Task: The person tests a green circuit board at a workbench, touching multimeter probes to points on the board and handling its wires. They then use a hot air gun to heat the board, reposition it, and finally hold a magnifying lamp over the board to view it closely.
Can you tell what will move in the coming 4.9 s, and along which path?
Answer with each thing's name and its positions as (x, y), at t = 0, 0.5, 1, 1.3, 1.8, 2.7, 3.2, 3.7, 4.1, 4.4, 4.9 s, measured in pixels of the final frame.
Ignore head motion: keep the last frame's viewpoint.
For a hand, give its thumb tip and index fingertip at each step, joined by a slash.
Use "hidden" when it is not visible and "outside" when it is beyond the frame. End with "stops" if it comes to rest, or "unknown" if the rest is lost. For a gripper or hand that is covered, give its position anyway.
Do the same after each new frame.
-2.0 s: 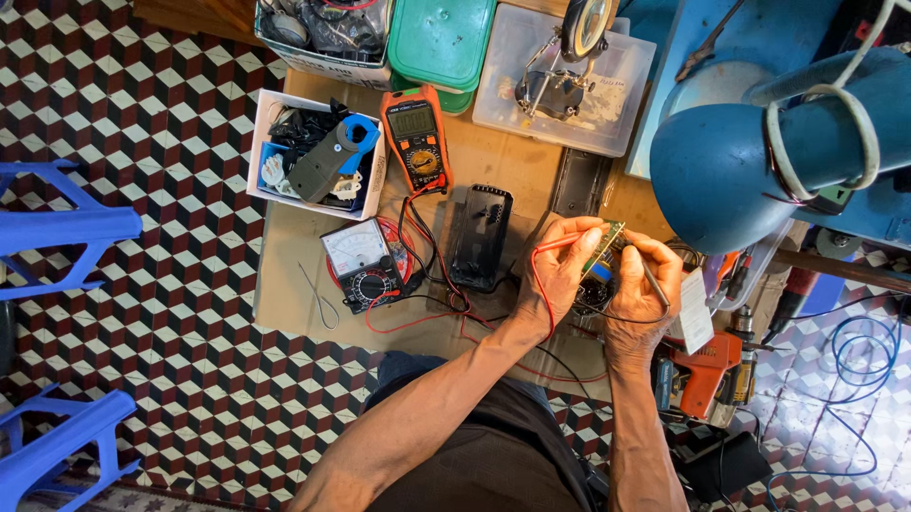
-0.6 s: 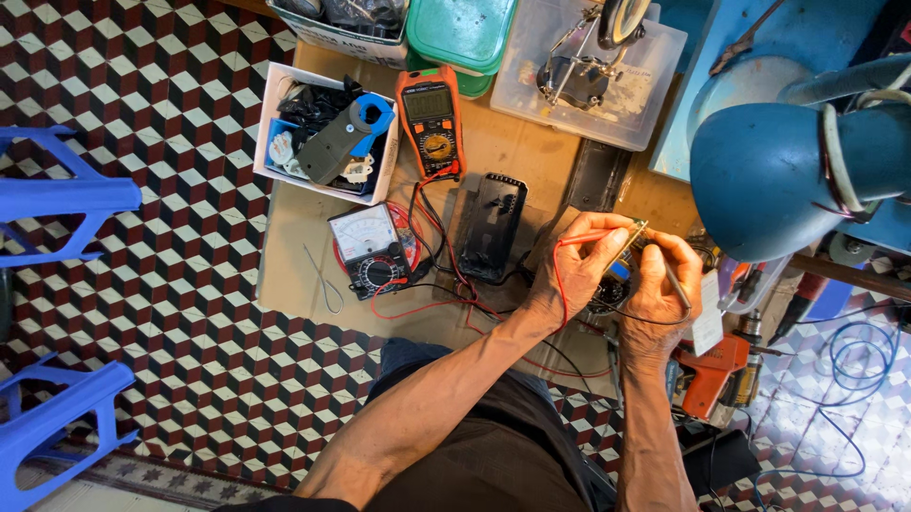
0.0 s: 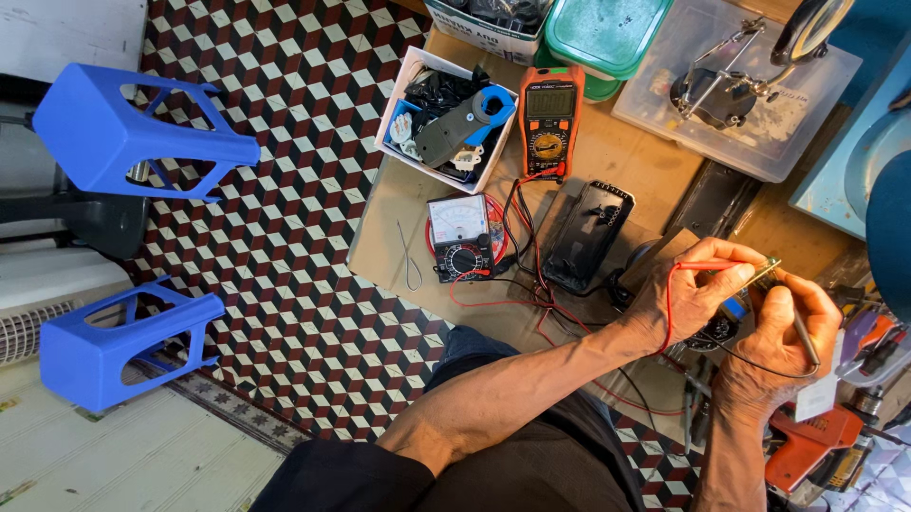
black multimeter probe: (803, 336) (816, 343) (819, 347) (816, 344) (818, 344) (802, 334) (816, 346) stops
right hand: (783, 294)/(784, 284) (794, 301)/(805, 289) (797, 300)/(806, 287) (796, 299)/(805, 285) (797, 299)/(806, 286) (783, 296)/(782, 285) (796, 302)/(803, 291) (797, 302)/(815, 292) stops

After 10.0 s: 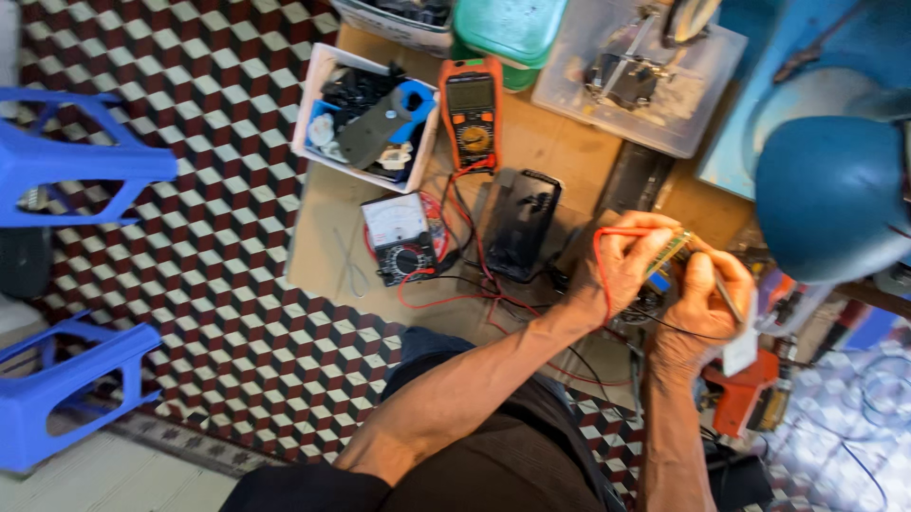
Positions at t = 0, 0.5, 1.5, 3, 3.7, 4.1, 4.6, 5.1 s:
green circuit board: (665, 257) (660, 252) (667, 288) (655, 294) (629, 278) stops
red multimeter probe: (629, 230) (631, 229) (504, 262) hidden (515, 254) (534, 267) (569, 339) (574, 333)
black multimeter probe: (726, 297) (721, 296) hidden (528, 390) (502, 347) (506, 381) (512, 355) (537, 425)
left hand: (659, 233)/(669, 226) (656, 231)/(667, 232) (499, 252)/(517, 235) (634, 287)/(622, 232) (511, 285)/(506, 293) (521, 300)/(523, 296) (462, 337)/(487, 323) (523, 406)/(584, 412)
right hand: (704, 259)/(712, 253) (695, 257)/(702, 251) (605, 349)/(617, 332) (625, 368)/(617, 354) (520, 338)/(510, 342) (543, 374)/(532, 366) (562, 350)/(547, 347) (587, 348)/(562, 339)

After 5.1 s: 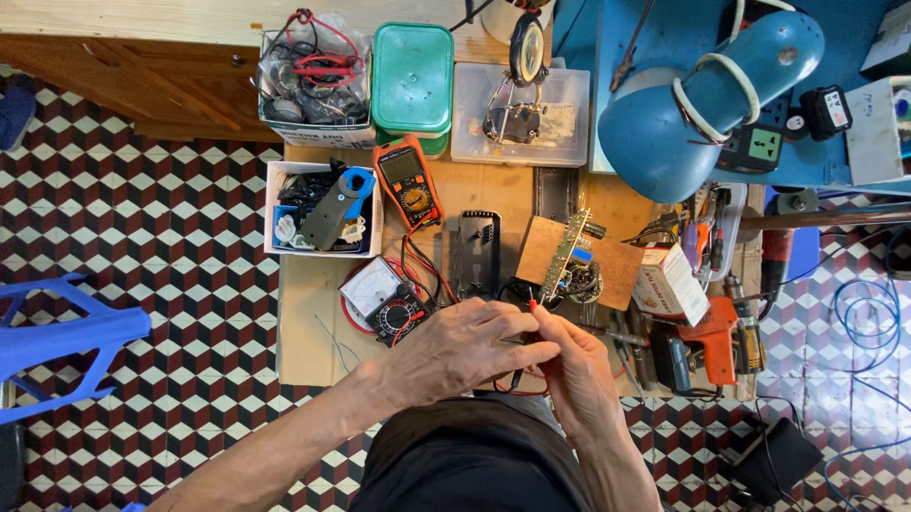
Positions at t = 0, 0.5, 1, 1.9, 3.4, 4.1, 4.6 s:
green circuit board: (564, 255) (564, 255) (564, 255) (573, 245) (577, 252) (579, 236) (577, 242)
red multimeter probe: (535, 309) (645, 319) (662, 281) (620, 245) (622, 254) stops
black multimeter probe: (518, 370) (438, 248) (513, 212) (533, 229) (543, 235) (549, 229) (542, 231)
left hand: (509, 371)/(553, 348) (459, 231)/(465, 213) (476, 201)/(507, 208) (559, 218)/(565, 210) (570, 223)/(572, 217) (567, 219)/(567, 216) (564, 218)/(563, 214)
right hand: (549, 316)/(528, 318) (635, 331)/(658, 292) (647, 264)/(650, 247) (597, 225)/(603, 214) (598, 230)/(598, 215) stops

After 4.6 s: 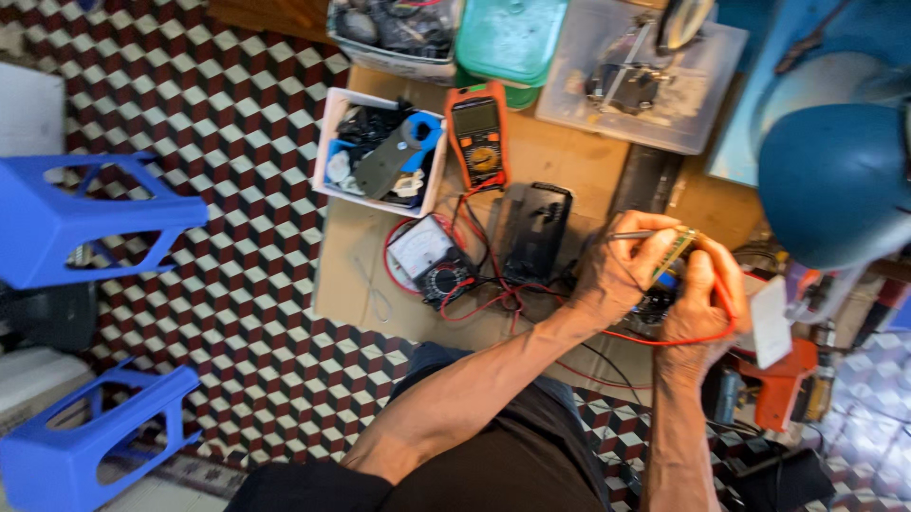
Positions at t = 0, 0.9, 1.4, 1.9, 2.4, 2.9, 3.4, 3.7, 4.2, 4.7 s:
green circuit board: (669, 259) (644, 278) (659, 256) (673, 232) (651, 258) (644, 260) (649, 258) (633, 244) (637, 255) (638, 254)
red multimeter probe: (723, 296) (568, 402) hidden hidden hidden hidden hidden hidden hidden hidden
black multimeter probe: (629, 235) (462, 221) (506, 246) stops
small round tin of metal shavings: (653, 306) (653, 306) (653, 306) (678, 302) (807, 257) (885, 124) stops
left hand: (666, 236)/(666, 228) (496, 268)/(514, 231) (663, 305)/(673, 270) (656, 292)/(685, 262) (647, 311)/(687, 292) (629, 311)/(669, 293) (643, 316)/(687, 302) (660, 349)/(656, 327) (676, 331)/(691, 318) (680, 330)/(696, 316)
right hand: (703, 254)/(705, 240) (569, 382)/(572, 361) (722, 338)/(726, 316) (665, 327)/(706, 289) (794, 276)/(845, 248) (871, 151)/outside (722, 274)/(708, 268) (719, 271)/(710, 265) (725, 284)/(715, 279) (726, 284)/(716, 279)

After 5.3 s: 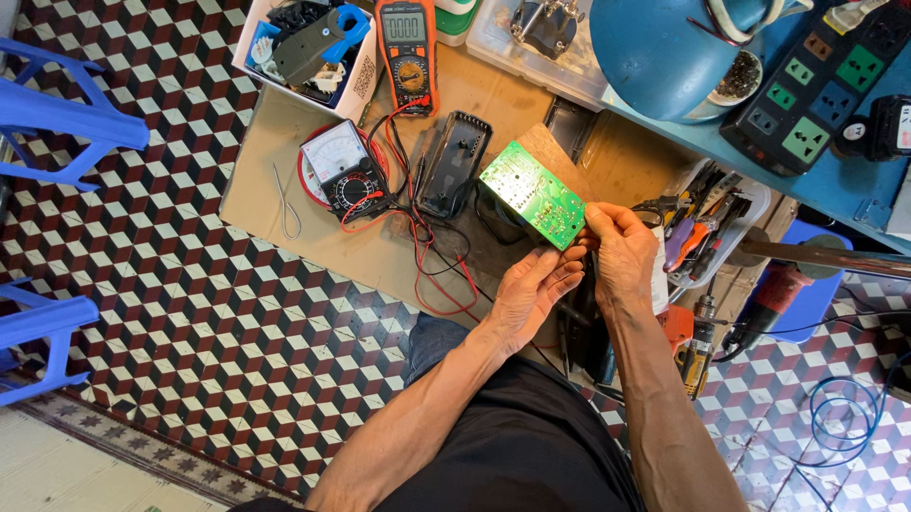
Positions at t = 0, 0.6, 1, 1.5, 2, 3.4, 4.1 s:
orange soldering gun: (676, 327) (676, 327) (665, 342) (747, 388) (802, 183) (815, 162) (807, 165)
left hand: (552, 253)/(569, 243) (555, 259)/(568, 253) (561, 260)/(570, 252) (563, 253)/(572, 242) (563, 242)/(576, 237) (565, 229)/(579, 226) (566, 225)/(581, 220)
right hand: (593, 208)/(588, 209) (750, 297)/(725, 296) (642, 367)/(683, 359) (715, 411)/(740, 395) (726, 191)/(728, 196) (737, 162)/(763, 144) (727, 169)/(756, 154)

